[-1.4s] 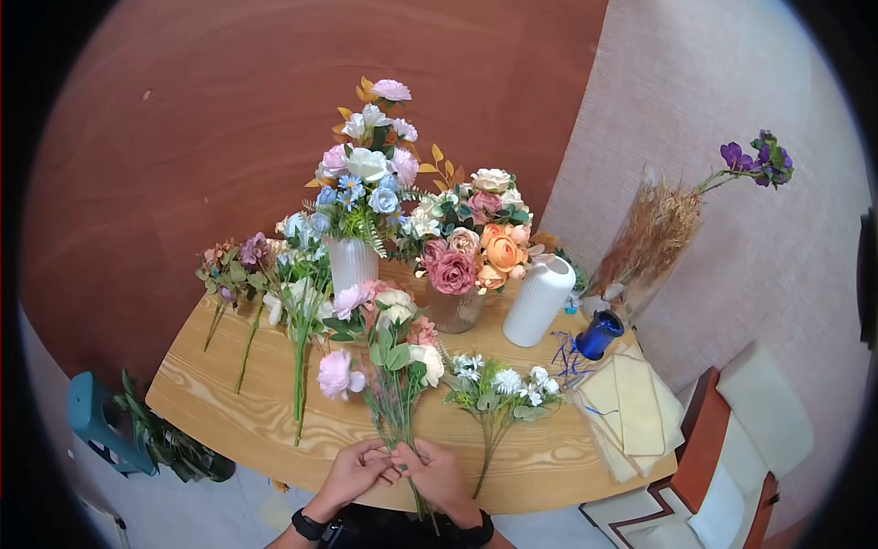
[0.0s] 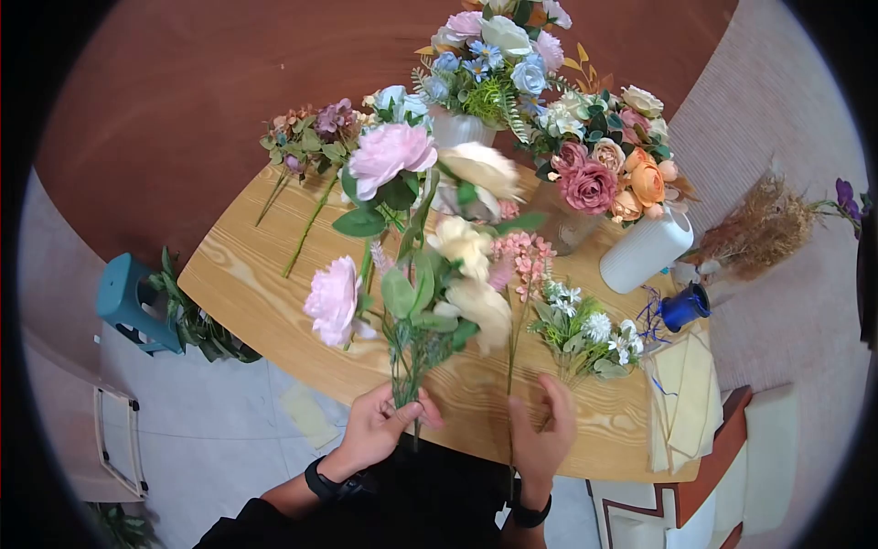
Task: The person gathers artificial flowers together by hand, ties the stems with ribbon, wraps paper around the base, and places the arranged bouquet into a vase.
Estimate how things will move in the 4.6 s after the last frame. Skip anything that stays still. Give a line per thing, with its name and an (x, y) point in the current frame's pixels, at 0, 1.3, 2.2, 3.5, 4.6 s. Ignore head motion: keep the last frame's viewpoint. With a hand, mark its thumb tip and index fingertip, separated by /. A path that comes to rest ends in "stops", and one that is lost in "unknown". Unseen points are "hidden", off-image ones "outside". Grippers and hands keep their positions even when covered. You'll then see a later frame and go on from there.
pink and cream rose bouquet: (412, 261) (561, 311) (576, 352) (621, 285) (636, 262)
coral pink blossom stem: (521, 264) (495, 235) stops
pink lavender sprig: (388, 274) (519, 283) (529, 301) (421, 271) (421, 271)
left hand: (420, 405)/(428, 398) (481, 410)/(488, 398) (473, 409)/(485, 392) (530, 428)/(543, 383) (541, 347)/(554, 322)
right hand: (519, 393)/(542, 375) (486, 418)/(491, 399) (477, 424)/(474, 411) (553, 405)/(558, 392) (572, 341)/(570, 332)

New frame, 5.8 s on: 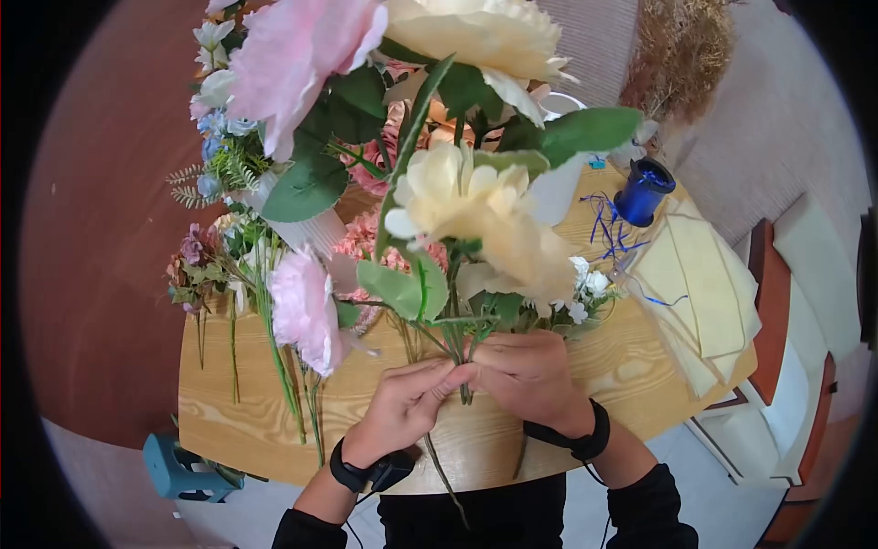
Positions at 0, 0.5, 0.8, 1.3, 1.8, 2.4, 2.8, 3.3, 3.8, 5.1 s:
pink and cream rose bouquet: (432, 192) (435, 268) (476, 237) (510, 238) (486, 234) (499, 252) (413, 210) (575, 310) (511, 337) (542, 384)
coral pink blossom stem: (381, 247) (381, 247) (381, 247) (381, 247) (381, 247) (381, 247) (381, 247) (381, 247) (381, 247) (416, 232)
left hand: (459, 381)/(469, 368) (460, 392)/(462, 381) (458, 402)/(455, 398) (456, 391)/(462, 380) (456, 389)/(464, 383) (456, 391)/(461, 384) (455, 417)/(462, 408) (512, 514)/(503, 513) (492, 516)/(509, 503) (446, 500)/(445, 483)
right hand: (466, 367)/(481, 369) (461, 376)/(482, 378) (456, 390)/(449, 371) (462, 366)/(458, 359) (452, 379)/(447, 362) (452, 379)/(459, 379) (463, 414)/(458, 379) (512, 506)/(514, 486) (492, 516)/(490, 511) (513, 529)/(508, 533)

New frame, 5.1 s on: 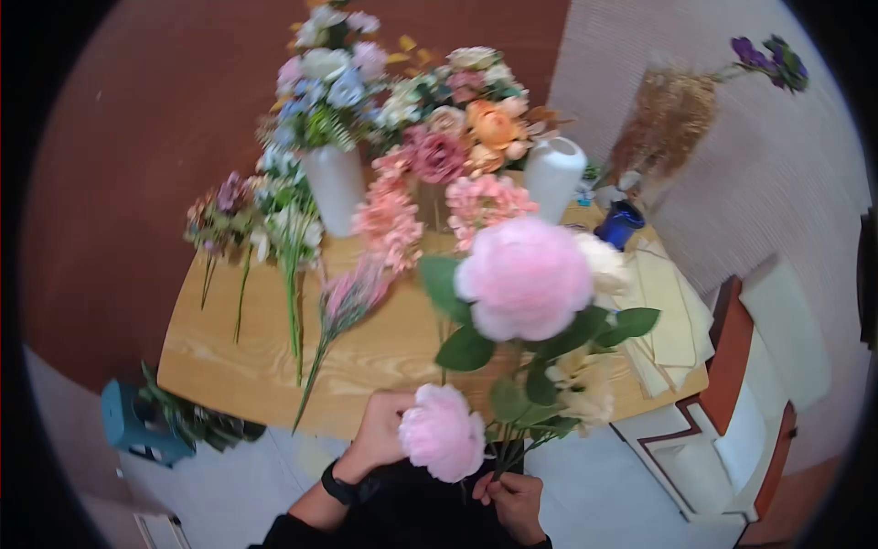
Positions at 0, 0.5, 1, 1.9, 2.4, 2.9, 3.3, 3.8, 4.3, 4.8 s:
pink and cream rose bouquet: (521, 350) (533, 364) (516, 298) (466, 304) (460, 282) (462, 270) (435, 242) (450, 235) (470, 245) (461, 238)
coral pink blossom stem: (439, 220) (449, 137) (438, 117) (419, 96) (370, 96) (362, 105) (335, 86) (292, 111) (317, 105) hidden
left hand: (439, 428)/(439, 414) (446, 441)/(441, 431) (481, 413)/(478, 384) (463, 416)/(471, 395) (429, 398)/(457, 387) (452, 403)/(468, 389) (446, 385)/(455, 386) (443, 371)/(455, 361) (439, 370)/(445, 353) (428, 370)/(431, 347)
right hand: (487, 482)/(481, 488) (488, 483)/(478, 487) (469, 462)/(460, 466) (459, 457)/(450, 463) (450, 440)/(440, 442) (442, 438)/(432, 441) (449, 432)/(449, 428) (449, 408)/(456, 391) (437, 398)/(436, 392) (432, 396)/(428, 386)

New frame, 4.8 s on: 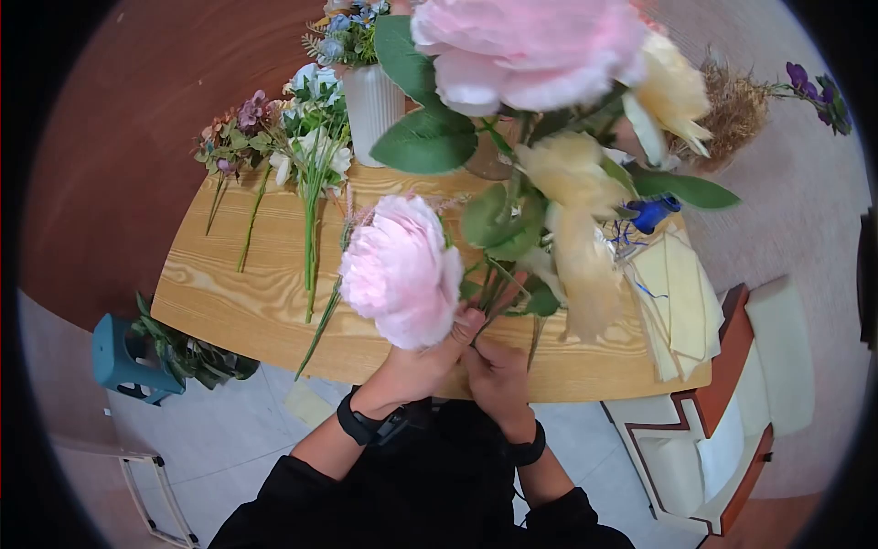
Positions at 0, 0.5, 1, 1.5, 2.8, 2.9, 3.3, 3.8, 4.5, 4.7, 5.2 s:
pink and cream rose bouquet: (521, 178) (523, 187) (479, 183) (473, 187) (471, 201) (471, 208) (485, 200) (471, 221) (500, 153) (510, 155) (560, 187)
left hand: (471, 315)/(473, 291) (489, 335)/(489, 295) (473, 329)/(476, 319) (472, 328)/(474, 319) (469, 335)/(467, 317) (465, 335)/(463, 322) (473, 338)/(467, 319) (466, 333)/(462, 324) (472, 321)/(487, 306) (480, 325)/(494, 307) (482, 336)/(490, 324)
right hand: (462, 346)/(459, 334) (454, 350)/(456, 343) (446, 350)/(451, 343) (457, 342)/(456, 320) (462, 342)/(456, 338) (460, 344)/(455, 338) (462, 344)/(460, 347) (463, 342)/(460, 345) (476, 344)/(475, 329) (484, 342)/(480, 332) (475, 344)/(475, 337)

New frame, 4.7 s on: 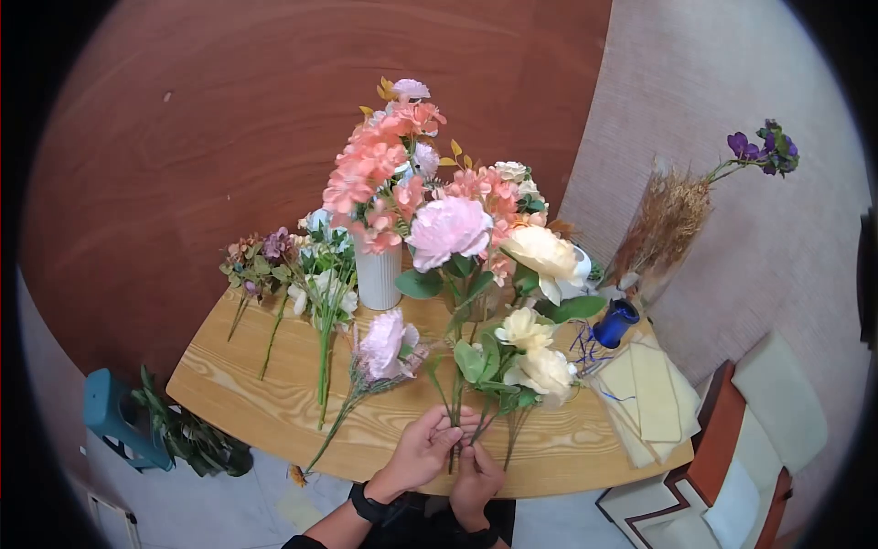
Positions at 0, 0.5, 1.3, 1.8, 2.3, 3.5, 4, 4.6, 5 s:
pink and cream rose bouquet: (477, 309) (516, 328) (418, 321) (447, 338) (476, 331) (518, 349) (473, 323) (522, 333) (573, 359)
coral pink blossom stem: (418, 185) (504, 182) (413, 223) (424, 313) (440, 354) (438, 351) (438, 351) (443, 348) (459, 336)
left hand: (458, 431)/(468, 418) (459, 438)/(466, 430) (415, 435)/(420, 423) (420, 447)/(423, 436) (460, 448)/(462, 436) (468, 450)/(468, 451) (470, 436)/(477, 427) (447, 460)/(435, 448) (449, 472)/(451, 458)
right hand: (463, 445)/(460, 438) (457, 449)/(458, 444) (448, 460)/(441, 457) (485, 470)/(482, 461) (463, 469)/(462, 463) (457, 455)/(451, 454) (462, 444)/(456, 443) (475, 470)/(466, 480) (486, 488)/(477, 497)

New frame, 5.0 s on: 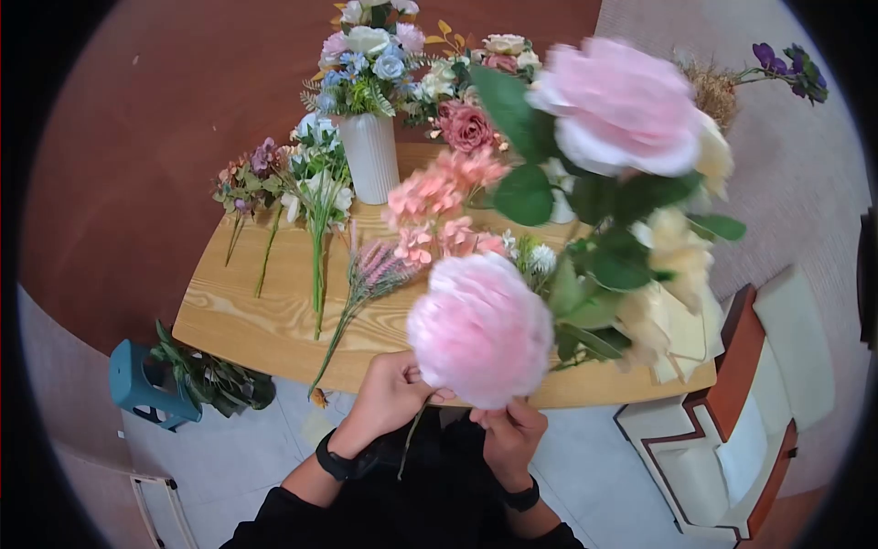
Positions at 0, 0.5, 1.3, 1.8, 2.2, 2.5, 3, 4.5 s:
pink and cream rose bouquet: (590, 240) (566, 218) (622, 204) (566, 198) (566, 194) (566, 194) (551, 208) (503, 189)
coral pink blossom stem: (446, 206) (381, 24) (408, 101) (395, 109) (297, 178) (354, 152) (400, 139) (391, 121)
left hand: (447, 378)/(450, 361) (455, 306)/(448, 263) (447, 250)/(455, 230) (442, 306)/(458, 300) (436, 297)/(430, 294) (428, 293)/(438, 282) (439, 285)/(448, 273) (384, 292)/(413, 301)
right hand: (490, 399)/(480, 409) (481, 377)/(469, 388) (489, 352)/(481, 361) (486, 364)/(476, 371) (493, 367)/(483, 371) (496, 359)/(484, 367) (490, 352)/(479, 358) (482, 336)/(472, 339)

